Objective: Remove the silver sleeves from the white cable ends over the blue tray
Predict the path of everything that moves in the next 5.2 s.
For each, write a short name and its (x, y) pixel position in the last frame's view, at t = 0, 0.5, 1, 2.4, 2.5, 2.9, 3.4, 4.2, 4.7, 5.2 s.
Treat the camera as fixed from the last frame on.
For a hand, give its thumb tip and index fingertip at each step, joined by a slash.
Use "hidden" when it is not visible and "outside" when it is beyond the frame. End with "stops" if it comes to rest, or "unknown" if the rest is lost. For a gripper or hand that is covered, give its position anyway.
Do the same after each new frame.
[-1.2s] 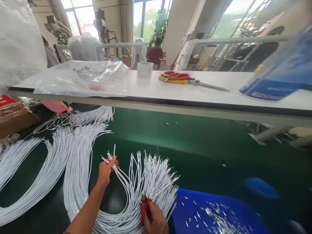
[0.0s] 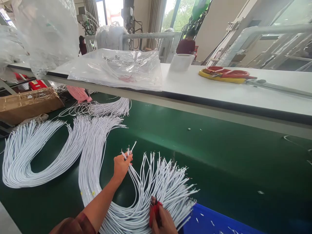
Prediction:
bundle of white cables: (146, 201) (152, 199) (158, 197) (160, 196) (160, 196) (161, 197) (162, 196) (160, 196) (158, 198) (154, 198)
small red-handled scissors: (155, 209) (155, 209) (162, 215) (163, 220) (163, 220) (164, 220) (164, 221) (163, 220) (163, 213) (143, 195)
left hand: (133, 154)/(134, 155) (130, 158)/(123, 166) (168, 174)/(156, 162) (160, 171)/(163, 166) (160, 170)/(164, 167) (162, 170)/(165, 168) (162, 171)/(164, 168) (159, 171)/(163, 167) (155, 165)/(150, 160) (142, 158)/(134, 163)
right hand: (153, 209)/(152, 203) (156, 208)/(154, 200) (159, 211)/(156, 203) (159, 214)/(158, 209) (158, 214)/(158, 209) (158, 214)/(158, 209) (158, 214)/(158, 209) (158, 214)/(158, 209) (159, 210)/(159, 202) (147, 200)/(144, 194)

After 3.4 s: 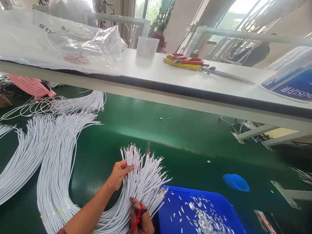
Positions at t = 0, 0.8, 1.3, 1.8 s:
bundle of white cables: (136, 192) (134, 192) (133, 195) (130, 195)
small red-handled scissors: (138, 216) (138, 215) (137, 209) (119, 196)
left hand: (135, 166)/(138, 163) (132, 167)/(136, 162) (128, 161)/(125, 156) (116, 157)/(108, 164)
right hand: (134, 211)/(133, 206) (134, 210)/(133, 206) (134, 207)/(133, 199) (123, 199)/(120, 194)

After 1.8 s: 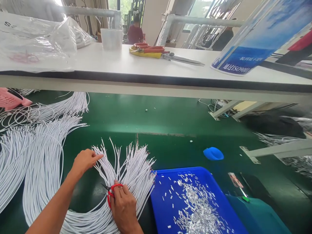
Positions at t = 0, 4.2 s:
small red-handled scissors: (111, 192) (145, 219)
left hand: (104, 155)/(97, 164) (135, 167)/(133, 164)
right hand: (116, 194)/(112, 190) (140, 214)/(146, 205)

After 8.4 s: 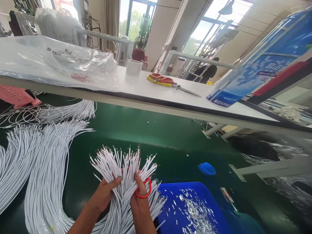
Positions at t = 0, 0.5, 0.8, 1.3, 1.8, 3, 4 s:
bundle of white cables: (123, 195) (123, 195) (123, 194) (123, 193) (124, 194) (121, 209) (135, 212)
small red-handled scissors: (143, 188) (144, 188) (144, 188) (144, 188) (144, 188) outside outside
left hand: (121, 177)/(123, 169) (122, 176)/(122, 168) (121, 175)/(122, 167) (120, 176)/(122, 168) (120, 177)/(122, 168) (122, 164)/(117, 152) (152, 220)/(151, 206)
right hand: (137, 177)/(132, 170) (136, 173)/(133, 168) (136, 174)/(134, 170) (134, 175)/(134, 168) (134, 176)/(134, 173) outside (155, 231)/(155, 209)

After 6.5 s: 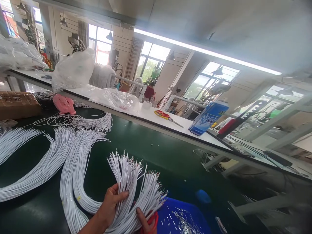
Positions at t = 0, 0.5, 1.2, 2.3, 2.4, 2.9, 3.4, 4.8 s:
bundle of white cables: (132, 201) (130, 204) (130, 201) (130, 201) (131, 201) (132, 198) (131, 194) (134, 181)
small red-handled scissors: (153, 222) (150, 223) (149, 221) (149, 222) (149, 222) (151, 220) (146, 211) (139, 166)
left hand: (129, 194)/(130, 186) (133, 184)/(134, 183) (128, 180)/(132, 180) (128, 180)/(133, 179) (129, 177)/(133, 177) (133, 164)/(132, 163) (133, 161)/(131, 159) (134, 161)/(133, 164)
right hand: (140, 206)/(140, 199) (139, 204)/(146, 195) (139, 204)/(147, 195) (140, 203)/(146, 197) (141, 204)/(146, 197) (143, 203)/(149, 198) (141, 202)/(143, 204) (140, 162)/(142, 167)

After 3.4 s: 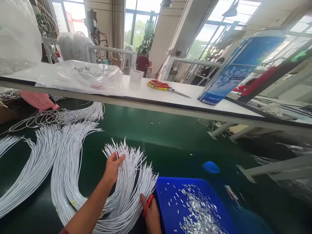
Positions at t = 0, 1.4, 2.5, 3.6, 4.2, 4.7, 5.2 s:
bundle of white cables: (128, 192) (128, 179) (127, 197) (136, 193) (115, 198) (115, 202) (120, 200)
small red-handled scissors: (149, 203) (134, 157) (153, 219) (155, 205) (137, 207) (138, 214) (143, 213)
left hand: (125, 155)/(123, 153) (126, 155)/(126, 158) unknown
right hand: (142, 195)/(145, 194) (135, 153)/(138, 158) (149, 208)/(148, 212) (145, 196)/(146, 187) (120, 199)/(125, 184) (125, 205)/(126, 186) (134, 199)/(133, 182)

